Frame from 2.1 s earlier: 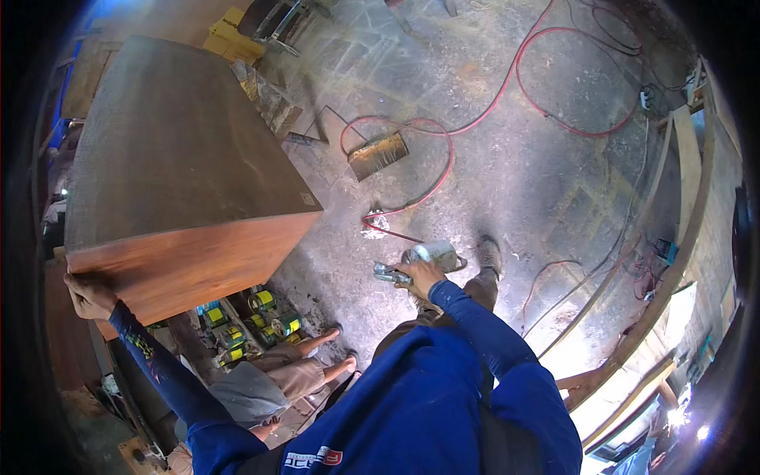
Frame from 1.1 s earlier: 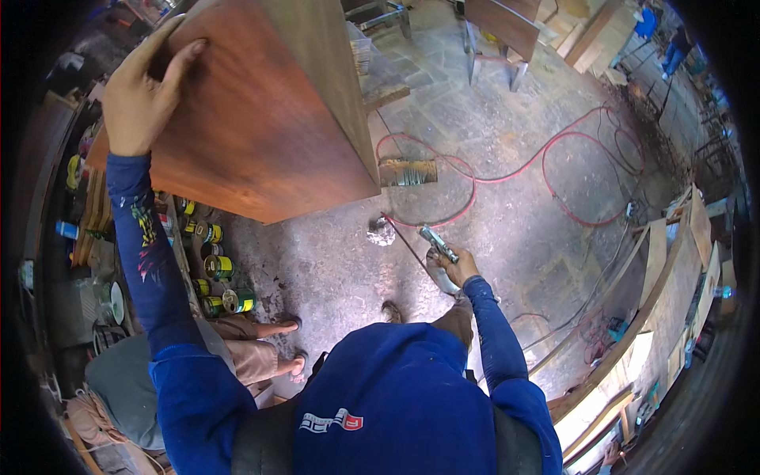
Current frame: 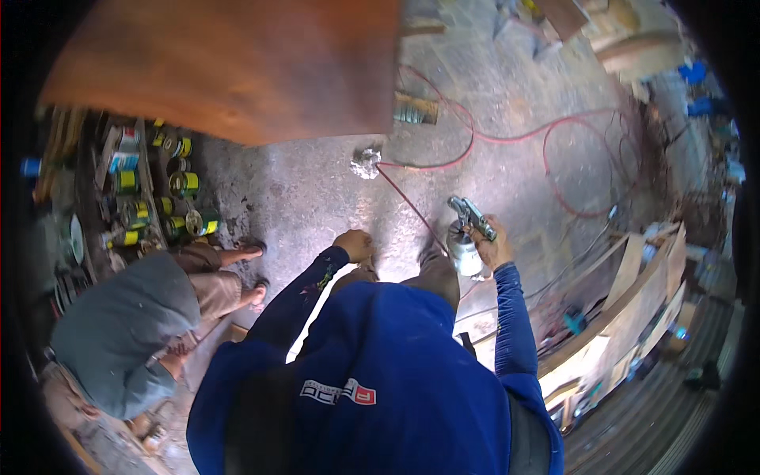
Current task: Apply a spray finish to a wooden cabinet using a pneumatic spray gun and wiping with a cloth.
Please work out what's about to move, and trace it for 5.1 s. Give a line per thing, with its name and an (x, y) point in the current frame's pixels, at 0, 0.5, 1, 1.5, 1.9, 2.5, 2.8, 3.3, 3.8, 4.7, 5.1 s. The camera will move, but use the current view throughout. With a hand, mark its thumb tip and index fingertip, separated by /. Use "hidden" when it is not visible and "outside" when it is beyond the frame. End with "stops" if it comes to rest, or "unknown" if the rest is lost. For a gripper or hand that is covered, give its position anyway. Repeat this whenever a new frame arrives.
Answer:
metal spray gun: (469, 234) (444, 221) (435, 231) (514, 176) (502, 60) (468, 8) (460, 5) (497, 9) (509, 9) (507, 4) (505, 2)
crumpled cloth rag: (366, 163) (366, 163) (370, 183) (346, 254) (538, 75) (502, 0) outside outside hidden hidden hidden
wooden cabinet: (237, 69) (237, 69) (237, 69) (237, 69) (237, 69) (237, 69) (237, 69) outside outside outside outside
red air hose: (398, 166) (416, 151) (401, 147) (481, 131) (484, 25) outside outside (465, 15) (454, 53) (457, 46) (459, 35)
paint-stained support board: (410, 2) (410, 2) (410, 2) (410, 2) (410, 2) (410, 2) (410, 2) (399, 38) (399, 25) outside (410, 2)
left hand: (373, 250)/(366, 241) (349, 195)/(339, 191) (364, 184)/(359, 186) (346, 236)/(342, 239) (495, 53)/(502, 69) (471, 19)/(472, 20) (475, 10)/(470, 10) (504, 6)/(505, 6) (510, 9)/(507, 7) outside/(515, 0) outside
right hand: (467, 231)/(474, 222) (438, 232)/(449, 224) (433, 242)/(440, 238) (509, 189)/(516, 173) (517, 78)/(510, 60) (491, 5)/(475, 2) outside outside outside outside outside

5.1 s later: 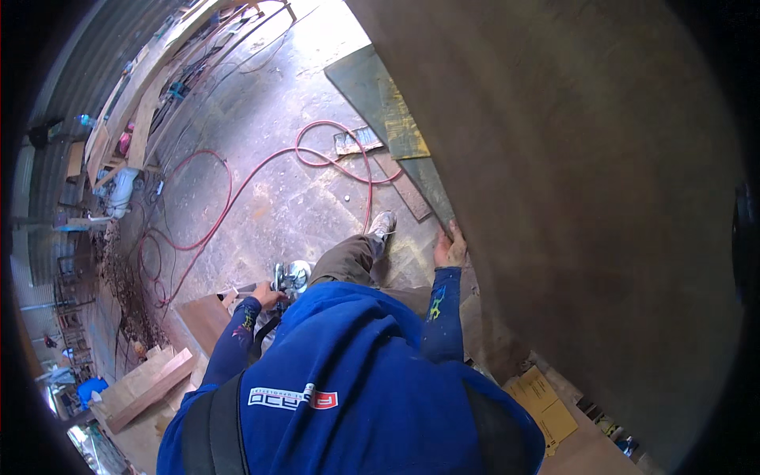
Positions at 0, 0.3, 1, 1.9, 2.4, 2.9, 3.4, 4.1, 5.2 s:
metal spray gun: (289, 278) (287, 293) (277, 299) (246, 124) (291, 48) (319, 13) outside outside outside
crumpled cloth rag: hidden hidden hidden (213, 164) (256, 77) (295, 24) outside hidden outside
wooden cabinet: (576, 202) (577, 199) (576, 225) outside stops
red air hose: (330, 163) (328, 170) (319, 174) (221, 113) (328, 69) (343, 40) outside outside outside
paint-stained support board: (386, 116) (386, 117) (377, 160) (383, 155) (383, 155) hidden hidden hidden hidden
left hand: (284, 297)/(276, 297) (281, 313)/(277, 310) (264, 320)/(266, 316) (235, 133)/(233, 135) (288, 53)/(281, 57) (317, 14)/(313, 18) outside outside outside
right hand: (452, 223)/(458, 215) (447, 229)/(452, 221) (436, 292)/(444, 281) (315, 186)/(331, 176) (267, 75)/(290, 47) (307, 22)/(323, 11) outside outside outside

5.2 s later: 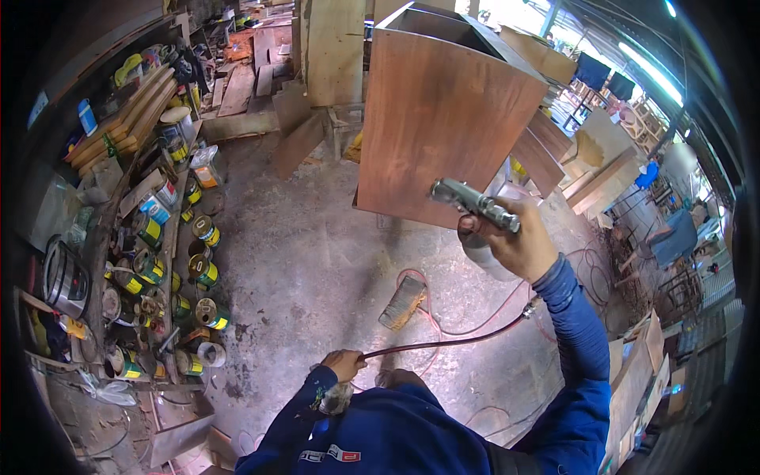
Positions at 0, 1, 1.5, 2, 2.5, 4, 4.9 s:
metal spray gun: (477, 220) (486, 208) (447, 227) (433, 207) (403, 265) (412, 348) (410, 336)
crumpled cloth rag: (334, 398) (286, 386) (288, 382) (292, 384) (280, 392) (392, 308) (331, 314)
stained cardboard piece: (403, 303) (403, 303) (403, 303) (403, 303) (403, 303) (403, 303) (368, 304)
red air hose: (433, 343) (385, 318) (379, 337) (383, 321) (360, 349) (438, 346) (444, 349)
left hand: (364, 361)/(358, 359) (320, 361)/(317, 359) (319, 358)/(316, 357) (324, 357)/(321, 357) (310, 366)/(308, 365) (404, 323)/(417, 324) (349, 303)/(343, 300)
right hand: (482, 222)/(480, 209) (476, 224)/(487, 216) (441, 244)/(461, 219) (415, 229)/(439, 206) (397, 275)/(402, 268) (399, 352)/(414, 348) (403, 337)/(411, 338)

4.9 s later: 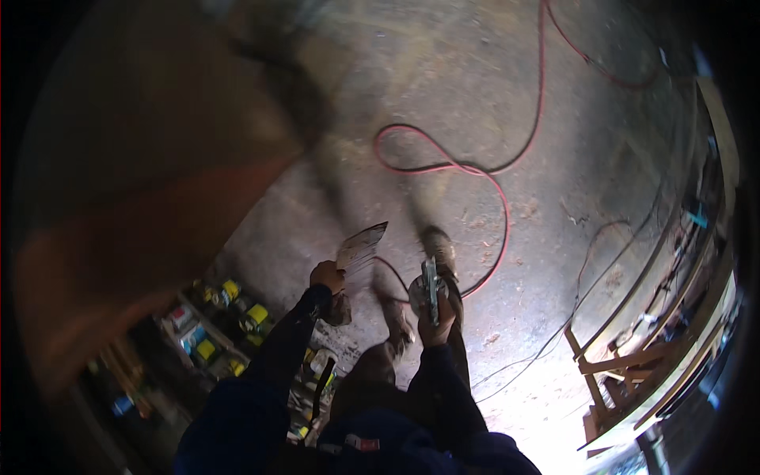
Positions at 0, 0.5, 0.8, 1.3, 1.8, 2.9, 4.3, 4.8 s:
metal spray gun: (430, 291) (339, 428) (327, 449) (348, 439) (341, 441) (330, 438) outside outside
crumpled cloth rag: (337, 309) (308, 308) (326, 279) (338, 251) (337, 239) (334, 245) (311, 340) (331, 409)
stained cardboard piece: (360, 252) (252, 265) (270, 237) (285, 205) (287, 195) (284, 198) (272, 310) (302, 392)
red air hose: (493, 267) (384, 439) (352, 453) (376, 444) (404, 455) (359, 439) outside outside
left hand: (341, 275)/(334, 274) (271, 289)/(279, 281) (284, 256)/(300, 247) (294, 228)/(319, 215) (296, 218)/(317, 208) (296, 220)/(314, 212) (284, 324)/(291, 318) (314, 405)/(313, 404)
right hand: (421, 304)/(434, 290) (332, 435)/(346, 422) (321, 456)/(338, 444) (338, 447)/(359, 432) (340, 453)/(354, 438) (322, 450)/(342, 437) outside outside

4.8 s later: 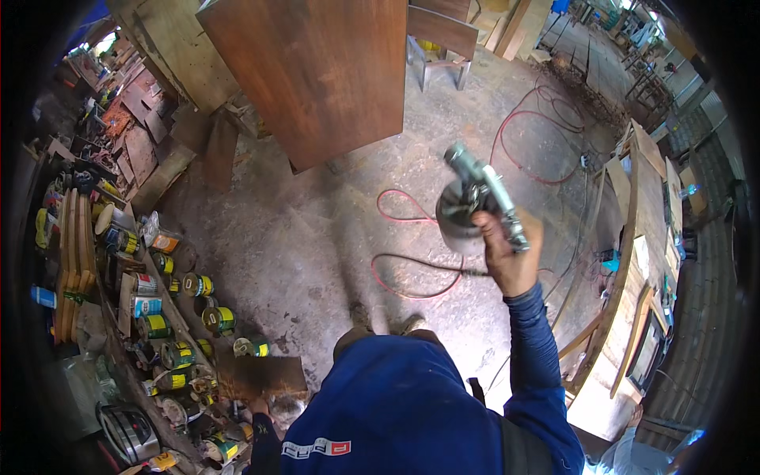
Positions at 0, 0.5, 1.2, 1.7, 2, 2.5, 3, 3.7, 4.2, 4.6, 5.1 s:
metal spray gun: (477, 204) (570, 92) (560, 98) (508, 138) (498, 148) (508, 130) (522, 120) (514, 130) (504, 154) (514, 124) (504, 135)
crumpled cloth rag: (285, 410) (304, 375) (357, 271) (425, 209) (419, 191) (408, 190) (414, 185) (407, 192) (409, 187) stops
stained cardboard piece: (262, 378) (281, 325) (327, 233) (394, 183) (388, 168) (376, 170) (383, 165) (373, 171) (374, 167) stops
red air hose: (410, 294) (401, 235) (443, 213) (499, 184) (482, 178) (479, 161) (486, 157) (476, 168) (472, 180) (463, 161) (463, 172)
left hand: (268, 400)/(266, 401) (280, 355)/(277, 351) (326, 249)/(333, 249) (391, 204)/(388, 203) (387, 183)/(387, 187) (377, 189)/(375, 193) (378, 182)/(378, 185) (375, 187)/(371, 190) (374, 185)/(372, 191) (382, 180)/(380, 183) (382, 177)/(379, 186)
right hand: (473, 213)/(481, 210) (587, 112)/(577, 111) (590, 110)/(582, 97) (508, 146)/(507, 132) (496, 154)/(497, 145) (512, 148)/(510, 125) (532, 132)/(528, 125) (526, 141)/(525, 131) (509, 161)/(509, 148) (529, 136)/(526, 126) (519, 148)/(517, 139)

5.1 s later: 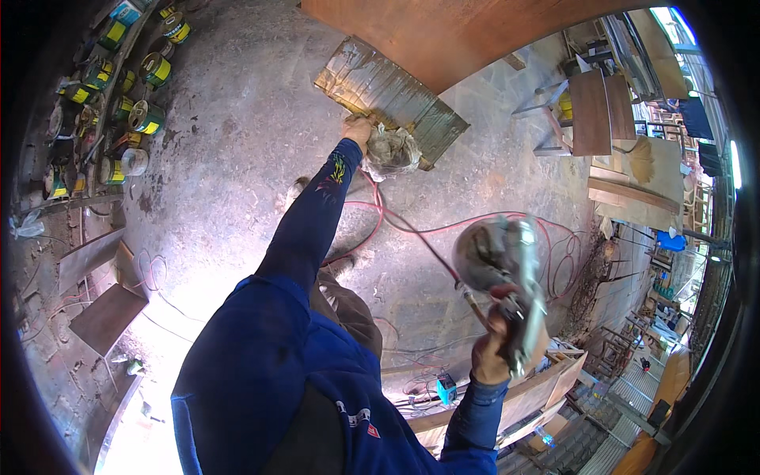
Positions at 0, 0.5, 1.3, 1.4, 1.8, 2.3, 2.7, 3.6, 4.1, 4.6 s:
metal spray gun: (503, 271) (451, 242) (465, 235) (504, 245) (436, 221) (480, 207) (445, 204) (481, 181) (452, 170) (413, 168)
crumpled cloth rag: (391, 151) (399, 158) (380, 148) (384, 149) (381, 149) (376, 146) (373, 144) (367, 142) (364, 138) (356, 134)
stained cardboard piece: (392, 100) (403, 106) (383, 97) (388, 99) (386, 98) (383, 95) (377, 92) (373, 88) (369, 85) (360, 80)
red air hose: (404, 226) (398, 219) (377, 214) (384, 208) (379, 189) (378, 167) (361, 191) (351, 148) (337, 158) (329, 149)
left hand: (375, 112)/(366, 115) (383, 119)/(377, 118) (367, 109)/(363, 112) (368, 109)/(364, 112) (368, 108)/(364, 112) (362, 106)/(360, 109) (360, 102)/(357, 107) (357, 100)/(356, 101) (349, 99)/(347, 99) (343, 94)/(344, 93)
right hand: (487, 314)/(506, 292) (438, 262)/(464, 244) (456, 261)/(486, 243) (495, 290)/(524, 265) (428, 243)/(455, 225) (462, 246)/(497, 227) (436, 229)/(466, 215) (481, 225)/(491, 213) (450, 203)/(471, 200) (400, 196)/(442, 173)

